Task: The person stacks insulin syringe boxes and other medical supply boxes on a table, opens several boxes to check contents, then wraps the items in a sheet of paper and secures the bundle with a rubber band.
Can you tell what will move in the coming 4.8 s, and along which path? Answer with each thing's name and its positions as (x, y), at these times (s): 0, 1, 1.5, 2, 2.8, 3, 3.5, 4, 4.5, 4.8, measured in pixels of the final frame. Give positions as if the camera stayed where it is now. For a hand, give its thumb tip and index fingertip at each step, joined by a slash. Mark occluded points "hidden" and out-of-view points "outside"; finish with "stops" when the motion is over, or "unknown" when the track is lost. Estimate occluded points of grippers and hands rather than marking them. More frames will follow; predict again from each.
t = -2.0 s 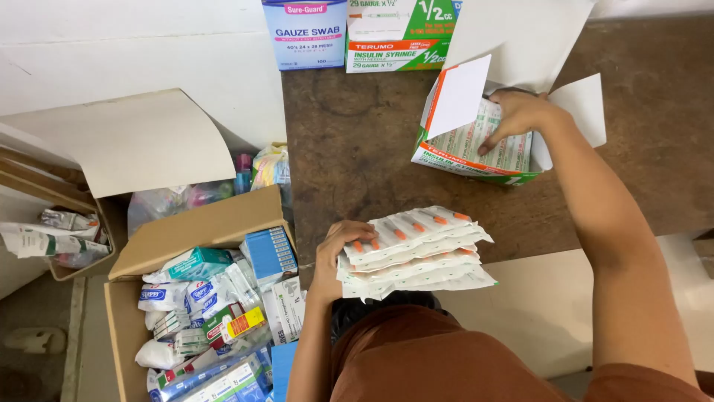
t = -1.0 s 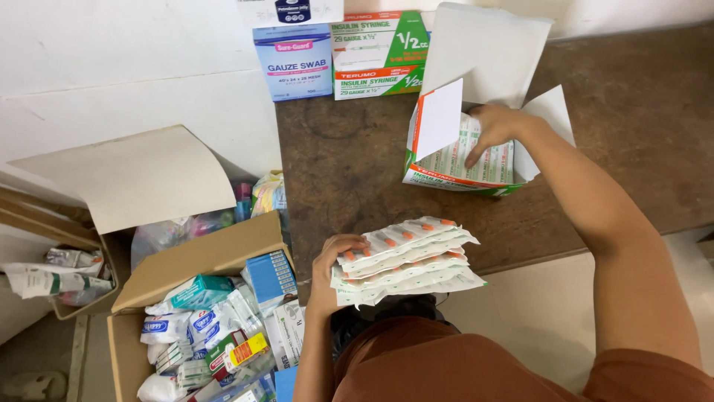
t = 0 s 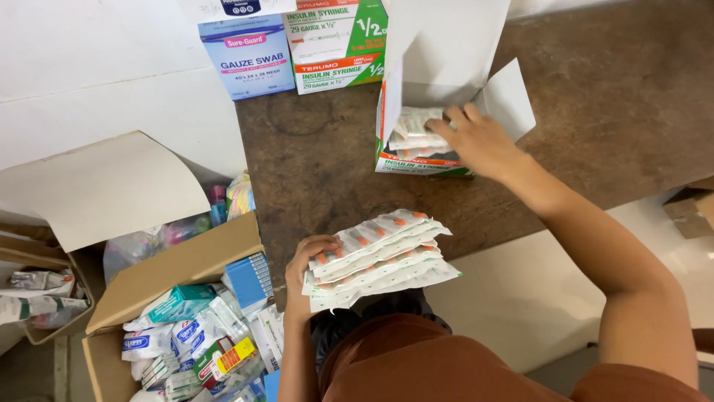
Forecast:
stack of wrapped syringe strips: (379, 260) (378, 260) (379, 259) (380, 260) (376, 257) (373, 259) (372, 259) (372, 258) (370, 258) (368, 248)
strip of wrapped orange-capped syringes: (422, 130) (432, 125) (431, 130) (437, 131) (469, 138) (465, 137) (499, 135) (444, 78) (460, 125) (475, 126)
left hand: (350, 275)/(334, 247) (349, 272)/(332, 245) (351, 273)/(332, 246) (353, 273)/(334, 247) (347, 274)/(330, 246) (346, 275)/(328, 247) (342, 274)/(326, 246) (341, 271)/(325, 245) (343, 269)/(325, 241) (345, 267)/(321, 234)
right hand: (461, 148)/(432, 122) (441, 132)/(434, 107) (443, 143)/(435, 120) (465, 147)/(463, 141) (480, 99)/(474, 109) (492, 100)/(486, 107) (530, 97)/(533, 85) (491, 33)/(485, 32) (479, 119)/(497, 93) (494, 122)/(503, 102)

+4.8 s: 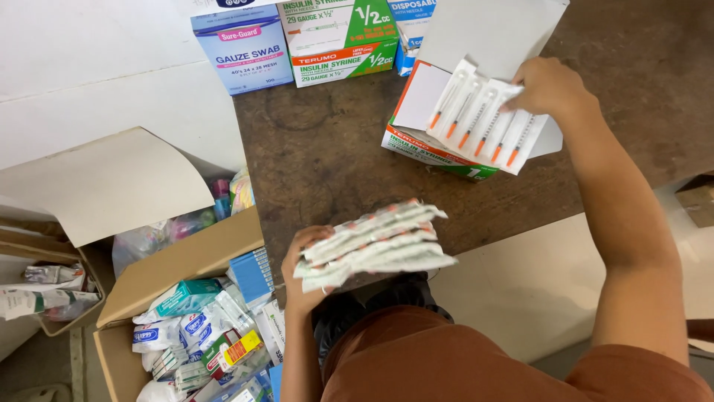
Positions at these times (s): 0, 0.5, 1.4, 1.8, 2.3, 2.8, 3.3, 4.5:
stack of wrapped syringe strips: (374, 246) (350, 212) (368, 213) (368, 213) (368, 213) (368, 213) (368, 213) (490, 214)
strip of wrapped orange-capped syringes: (486, 117) (540, 106) (523, 105) (464, 127) (488, 112) (467, 112) (485, 86) (485, 86)
Terumo 1cc insulin syringe box: (455, 125) (455, 125) (461, 130) (466, 115) (468, 126) (465, 119) (481, 100) (481, 100)
left hand: (350, 267)/(325, 234) (330, 212)/(316, 206) (407, 102)/(398, 116) (412, 95)/(403, 108) (457, 172)/(438, 158) (416, 131)/(423, 110) (398, 134)/(368, 97) (472, 223)/(439, 165)
right hand: (506, 112)/(517, 90) (563, 100)/(573, 94) (531, 86)/(515, 78) (473, 115)/(478, 106) (470, 174)/(471, 128) (483, 169)/(473, 123) (457, 187)/(450, 177) (504, 213)/(503, 169)

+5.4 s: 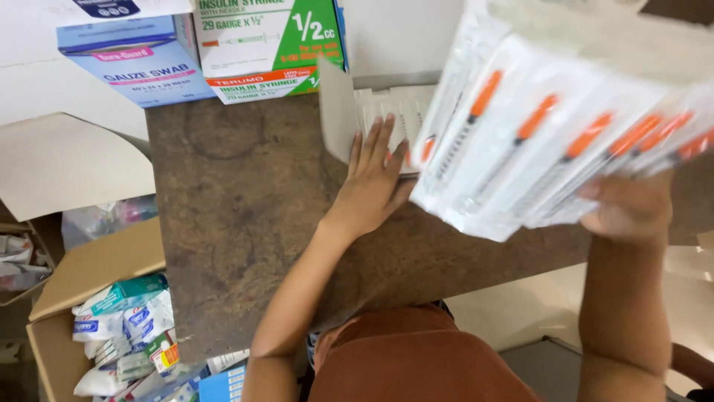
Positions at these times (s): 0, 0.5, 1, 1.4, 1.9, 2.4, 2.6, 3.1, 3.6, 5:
stack of wrapped syringe strips: (563, 123) (445, 119) (422, 113) (406, 115) (402, 109) (402, 110) (406, 100) (407, 98) (407, 98) hidden
Terumo 1cc insulin syringe box: (402, 121) (405, 116) (413, 102) (413, 102) (413, 102) (413, 102) (413, 102) (413, 102) (401, 102) (424, 174)
left hand: (423, 206)/(402, 143) (346, 138)/(345, 113) (437, 141)/(439, 94) (421, 141)/(420, 91) (415, 136)/(413, 87) (413, 132)/(414, 84) (416, 128)/(418, 78) (262, 85)/(248, 52) (394, 97)/(322, 55) (397, 256)/(392, 219)
right hand: (563, 187)/(576, 152) (455, 127)/(480, 87) (435, 126)/(451, 77) (432, 117)/(447, 80) (406, 135)/(425, 83) (398, 141)/(421, 87) (429, 135)/(439, 93) (533, 67)/(520, 56) (426, 86)/(445, 55) (476, 234)/(471, 206)

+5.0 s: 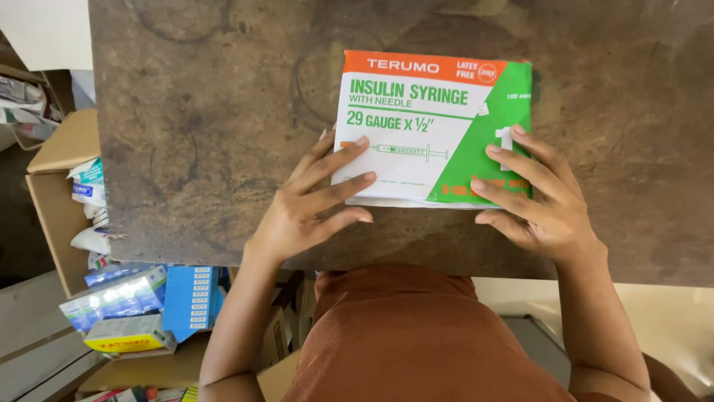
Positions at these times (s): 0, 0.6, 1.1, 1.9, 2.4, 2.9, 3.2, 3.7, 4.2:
Terumo 1cc insulin syringe box: (433, 130) (428, 130) (432, 129) (440, 127) (436, 130) (438, 123) (439, 119) outside outside
left hand: (366, 222)/(369, 178) (389, 202)/(380, 178) (389, 205)/(392, 180) (401, 206)/(393, 183) (387, 210)/(388, 192) (373, 217)/(365, 166) (368, 190)/(369, 157) outside outside
right hand: (470, 222)/(474, 188) (432, 208)/(455, 182) (437, 208)/(445, 179) (442, 213)/(449, 178) (442, 220)/(442, 184) (449, 217)/(483, 174) (460, 189)/(480, 163) outside outside

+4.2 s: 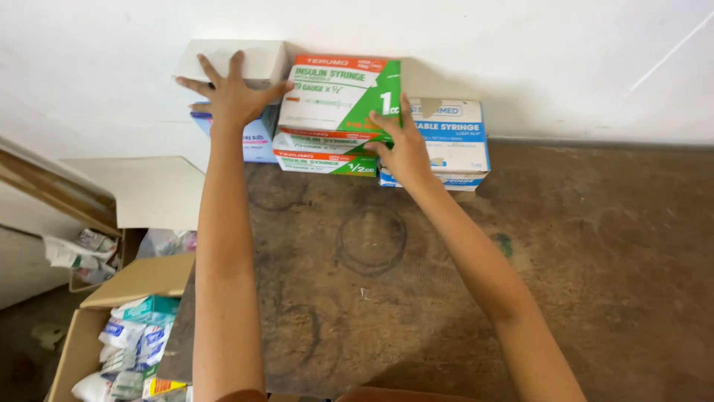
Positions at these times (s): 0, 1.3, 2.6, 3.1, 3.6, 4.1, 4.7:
Terumo 1cc insulin syringe box: (340, 103) (330, 115) (333, 87) stops
white petroleum jelly box: (230, 69) (321, 50) (478, 92) (463, 95) (447, 99) hidden hidden
left hand: (285, 80)/(235, 48) (362, 71)/(324, 50) unknown
right hand: (364, 146)/(370, 115) (353, 133)/(372, 94) (516, 96)/(540, 78) (496, 89)/(513, 89) (499, 94)/(512, 94) (232, 289)/(240, 261) (83, 364)/(90, 342)

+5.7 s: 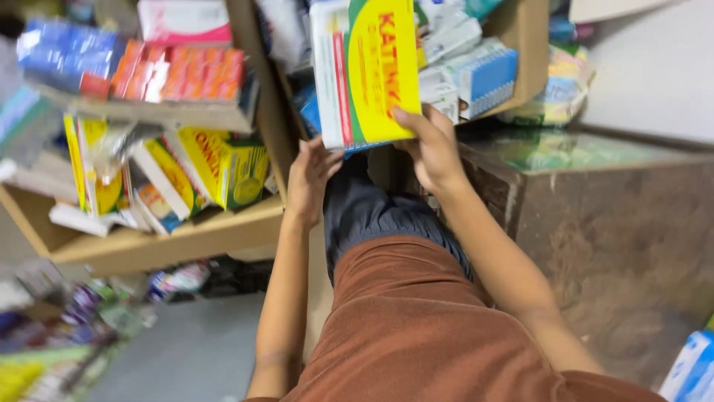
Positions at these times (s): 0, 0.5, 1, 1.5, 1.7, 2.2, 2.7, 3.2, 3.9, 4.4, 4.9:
yellow Katinko ointment box: (366, 69) (607, 315) (642, 345) (626, 340) (628, 340) (621, 347) (650, 359) (630, 347) (637, 365) (597, 337) (643, 354)
left hand: (306, 146)/(330, 136) (603, 299)/(619, 265) (618, 336)/(664, 297) (608, 333)/(657, 283) (609, 334)/(662, 287) (605, 333)/(665, 291) (635, 337)/(691, 305) (657, 331)/outside (650, 353)/outside (648, 286)/(633, 282) (687, 331)/outside
right hand: (401, 115)/(399, 106) (656, 361)/(660, 349) (620, 370)/(697, 393) (603, 360)/(670, 359) (608, 362)/(668, 353) outside outside (630, 377)/(655, 378) outside outside/(614, 399) (672, 396)/outside

